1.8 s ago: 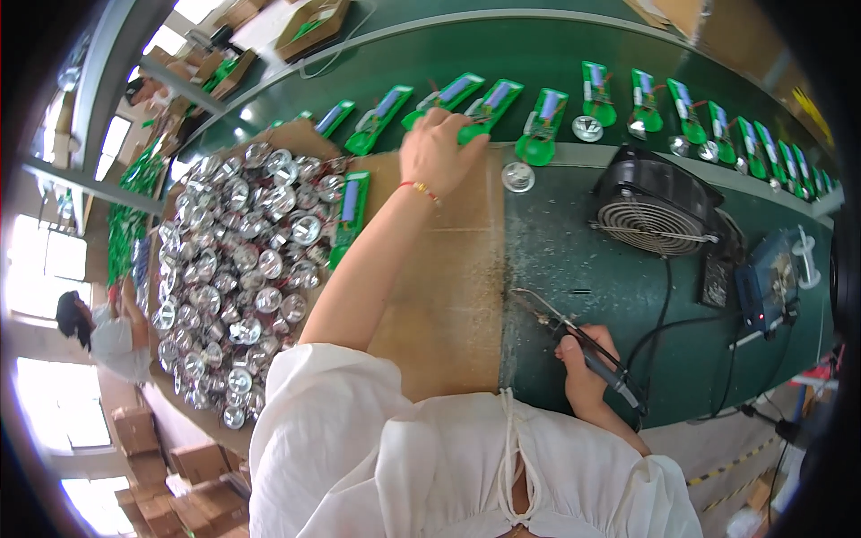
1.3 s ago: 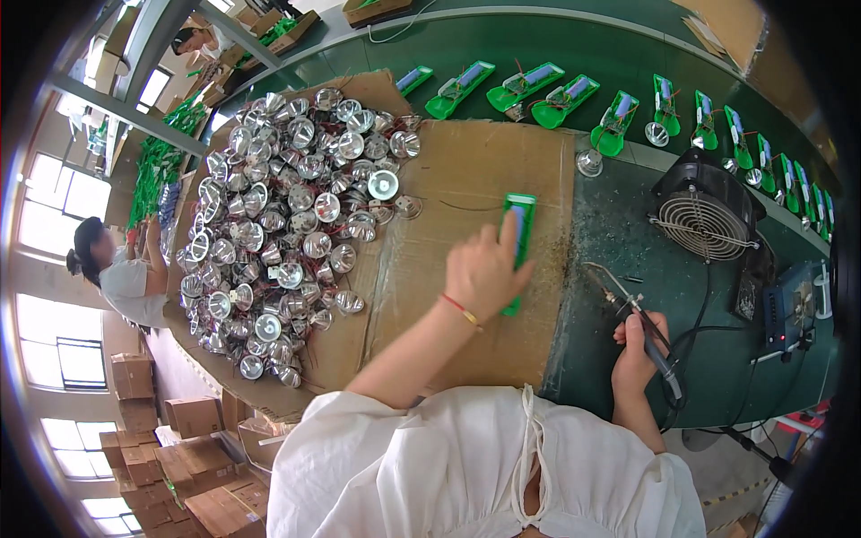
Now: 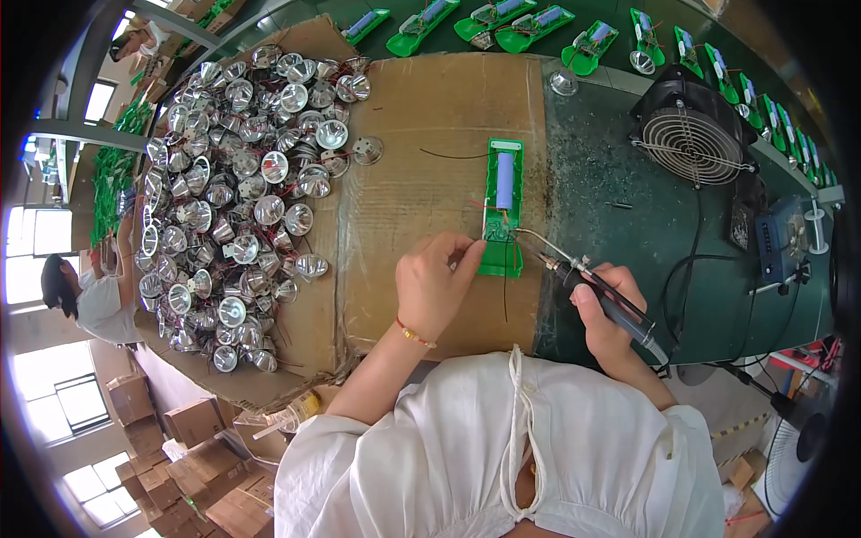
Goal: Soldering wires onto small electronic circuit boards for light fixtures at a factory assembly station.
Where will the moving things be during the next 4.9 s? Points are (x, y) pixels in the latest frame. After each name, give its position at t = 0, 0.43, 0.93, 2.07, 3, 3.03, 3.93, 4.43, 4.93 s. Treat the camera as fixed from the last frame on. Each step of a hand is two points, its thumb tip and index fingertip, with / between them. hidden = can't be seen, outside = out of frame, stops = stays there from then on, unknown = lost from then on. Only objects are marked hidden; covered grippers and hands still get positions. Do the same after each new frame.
soldering iron with solder feeder: (601, 293) (595, 292) (610, 291) (612, 292) (624, 263) (623, 261) (627, 253) (639, 252) (632, 263)
green lamp housing with battery: (503, 207) (503, 207) (503, 207) (503, 207) outside outside outside stops
green lamp housing with battery: (534, 28) (534, 28) (534, 28) (534, 28) (534, 28) (534, 28) (505, 74) (506, 181) (506, 181)
silver LED reflector cup: (367, 151) (367, 151) (367, 151) (367, 151) (367, 151) (367, 151) (367, 151) (371, 154) (452, 249)
left hand: (480, 243)/(469, 246) (478, 243)/(467, 247) (477, 243)/(468, 248) (493, 250)/(483, 253) outside/(464, 1) (472, 1)/(465, 2) (459, 116)/(449, 123) (388, 149)/(361, 158) (454, 209)/(451, 207)
right hand: (580, 285)/(587, 279) (565, 275)/(575, 272) (582, 274)/(589, 272) (591, 279)/(598, 275) (605, 250)/(614, 250) (604, 251)/(614, 250) (611, 241)/(615, 241) (621, 232)/(624, 234) (615, 248)/(620, 244)

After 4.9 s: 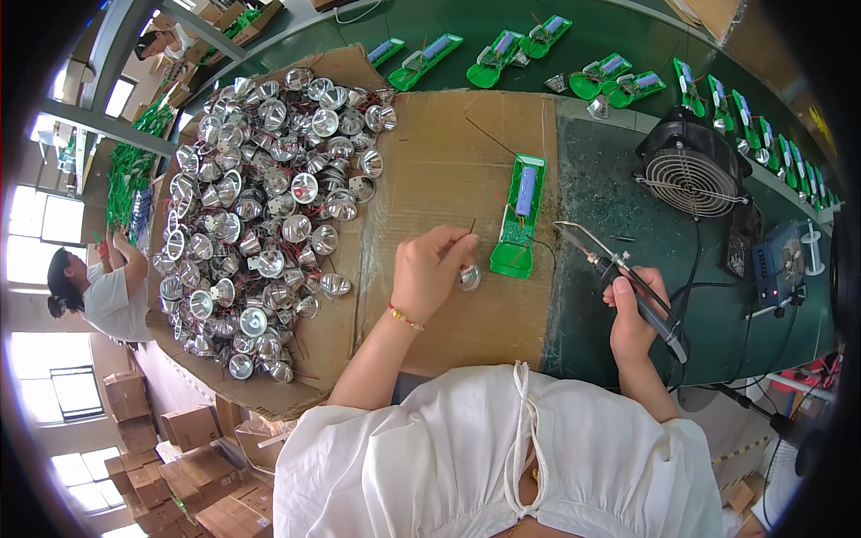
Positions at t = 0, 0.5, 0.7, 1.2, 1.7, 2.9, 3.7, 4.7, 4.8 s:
soldering iron with solder feeder: (632, 292) (604, 303) (602, 302) (611, 301) (603, 299) (628, 279) (619, 290) (623, 275) (624, 275)
green lamp housing with battery: (519, 215) (519, 215) (519, 215) (519, 215) (519, 215) (525, 212) (519, 34) (540, 32) (540, 32)
silver LED reflector cup: (468, 276) hidden hidden hidden hidden (486, 292) hidden (501, 52) (501, 52)
left hand: (472, 239)/(469, 237) (498, 253)/(493, 256) (497, 251)/(492, 257) (496, 250)/(491, 257) (500, 247)/(494, 254) (491, 252)/(484, 257) (492, 39)/(486, 39) (379, 103)/(369, 98) (376, 97)/(366, 91)
right hand: (617, 278)/(621, 275) (578, 289)/(589, 285) (577, 287)/(587, 285) (582, 285)/(590, 284) (576, 282)/(585, 282) (613, 263)/(615, 264) (598, 280)/(609, 278) (610, 262)/(612, 265) (609, 260)/(612, 263)

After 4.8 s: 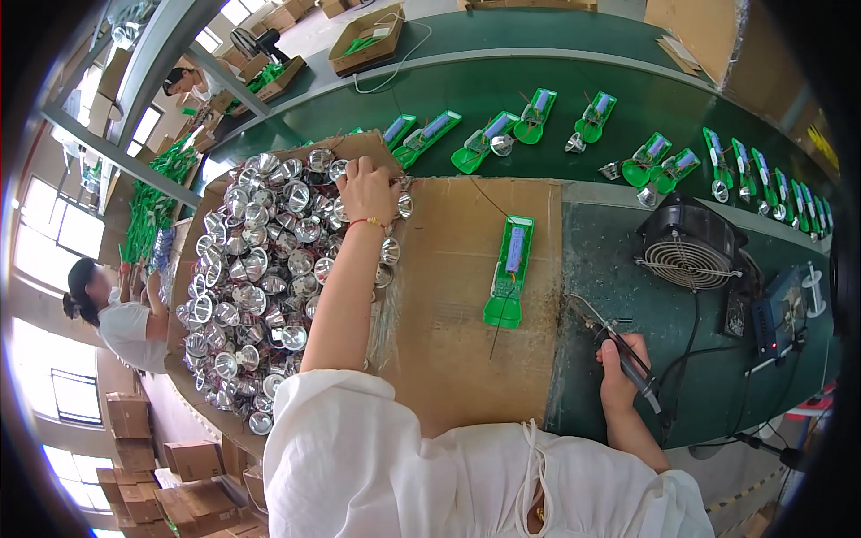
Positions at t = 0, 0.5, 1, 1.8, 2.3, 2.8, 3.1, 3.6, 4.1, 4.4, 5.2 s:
soldering iron with solder feeder: (623, 352) (625, 355) (621, 359) (587, 372) (604, 366) (613, 368) (621, 369) (615, 373) (601, 366) (596, 368) (596, 361)
silver LED reflector cup: hidden (437, 283) hidden hidden hidden (469, 350) (469, 350) (476, 355) (485, 360) (489, 368) hidden
silver LED reflector cup: hidden (457, 267) (471, 271) (471, 271) (471, 271) (467, 268) (439, 272) (393, 279) stops
left hand: (396, 180)/(387, 173) (424, 242)/(430, 246) (496, 319)/(492, 317) (502, 335)/(496, 333) (502, 333)/(495, 333) (469, 279)/(466, 269) (462, 335)/(464, 315) (489, 367)/(487, 362) (489, 326)/(483, 330) (496, 329)/(490, 332) (498, 329)/(492, 334)
right hand: (608, 340)/(611, 342) (611, 340)/(615, 340) (609, 347)/(613, 347) (564, 362)/(575, 359) (588, 356)/(593, 353) (599, 357)/(603, 355) (606, 358)/(609, 354) (598, 361)/(602, 361) (582, 358)/(590, 353) (570, 357)/(580, 352) (578, 349)/(582, 346)

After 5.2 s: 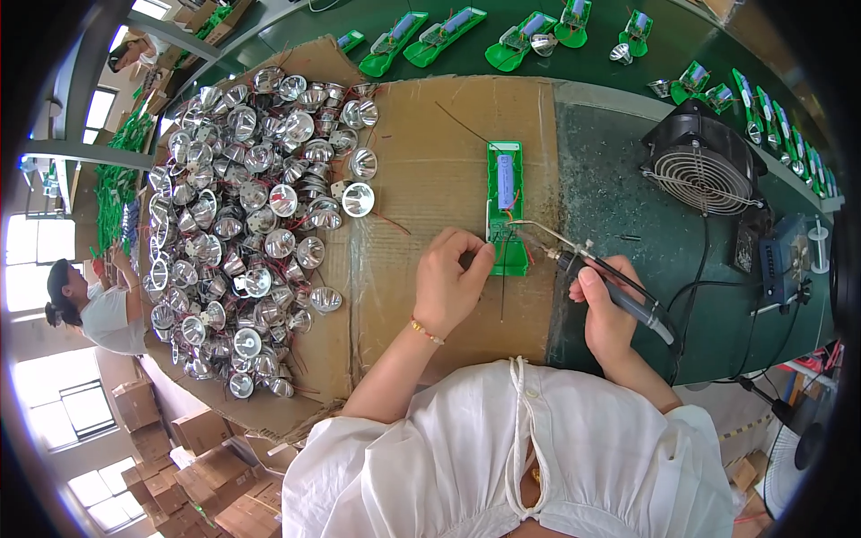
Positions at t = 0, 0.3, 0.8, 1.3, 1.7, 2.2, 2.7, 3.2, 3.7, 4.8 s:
soldering iron with solder feeder: (605, 284) (621, 287) (637, 295) (629, 291) (623, 294) (623, 299) (626, 291) (640, 277) (614, 317) (611, 309)
green lamp housing with battery: (506, 207) (506, 207) (489, 185) (489, 184) (490, 104) (535, 6) stops
green lamp housing with battery: (519, 40) (519, 40) (519, 40) (519, 40) (519, 40) (519, 40) (523, 104) (515, 217) stops
silver LED reflector cup: hidden hidden (460, 286) (468, 231) (474, 182) (512, 37) (521, 35) stops
left hand: (488, 245)/(480, 252) (488, 243)/(480, 251) (492, 229)/(455, 225) (479, 225)/(450, 231) (485, 138)/(444, 147) (530, 10)/outside (495, 126)/(483, 132) (385, 221)/(392, 202) (483, 258)/(477, 260) (495, 252)/(487, 258)
right hand: (584, 268)/(587, 266) (600, 273)/(602, 267) (618, 276)/(621, 275) (611, 275)/(616, 273) (602, 281)/(609, 279) (600, 290)/(615, 284) (610, 279)/(616, 276) (627, 263)/(628, 263) (589, 302)/(600, 295) (589, 295)/(598, 293)

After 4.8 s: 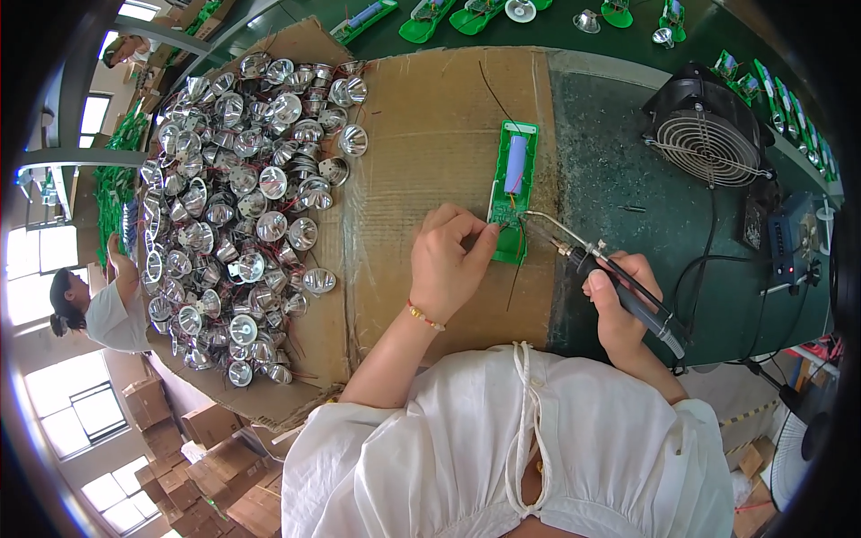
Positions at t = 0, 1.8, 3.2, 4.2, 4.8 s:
soldering iron with solder feeder: (615, 285) (638, 269) (637, 257) (601, 301) (593, 292)
green lamp housing with battery: (511, 191) (521, 184) (621, 8) stops
green lamp housing with battery: (478, 13) (478, 13) (501, 192) (502, 207) (502, 207)
silver LED reflector cup: hidden (484, 273) (596, 33) stops
left hand: (492, 228)/(484, 235) (484, 239)/(473, 240) (511, 237)/(482, 179) (474, 241)/(467, 243) (474, 246)/(468, 252)
right hand: (591, 271)/(600, 268) (616, 255)/(624, 254) (621, 246)/(625, 247) (564, 285)/(579, 279) (562, 278)/(575, 275)

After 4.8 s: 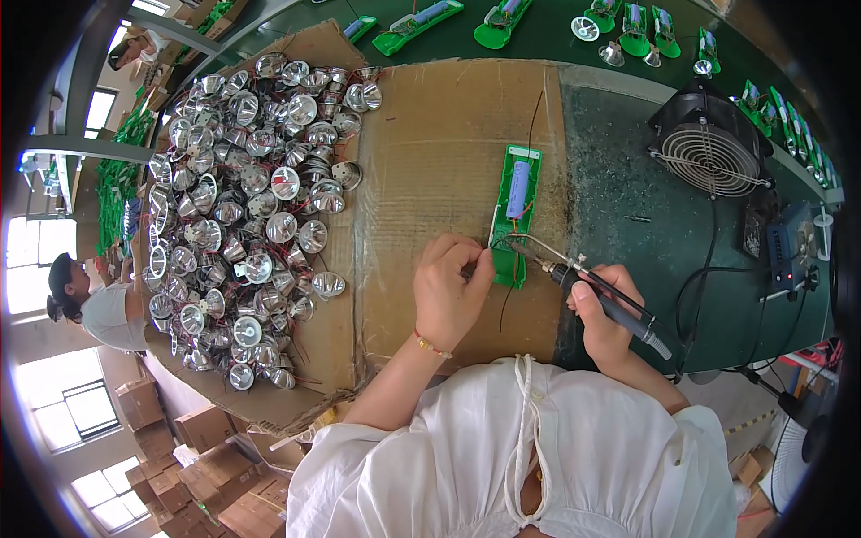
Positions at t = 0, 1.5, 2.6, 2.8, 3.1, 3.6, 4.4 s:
soldering iron with solder feeder: (603, 299) (610, 308) (628, 297) (630, 296) (633, 294) (636, 292) (637, 278)
green lamp housing with battery: (514, 215) (514, 215) (515, 214) (516, 214) (517, 213) (515, 214) (614, 48)
silver LED reflector cup: hidden (463, 308) (463, 300) (465, 299) (464, 300) (463, 301) (580, 106)
left hand: (485, 253)/(479, 258) (502, 258)/(493, 258) (502, 259)/(491, 260) (501, 257)/(492, 261) (502, 260)/(493, 263) (498, 260)/(488, 264) (574, 70)/(568, 75)
right hand: (573, 285)/(585, 282) (579, 296)/(591, 292) (607, 285)/(615, 283) unknown

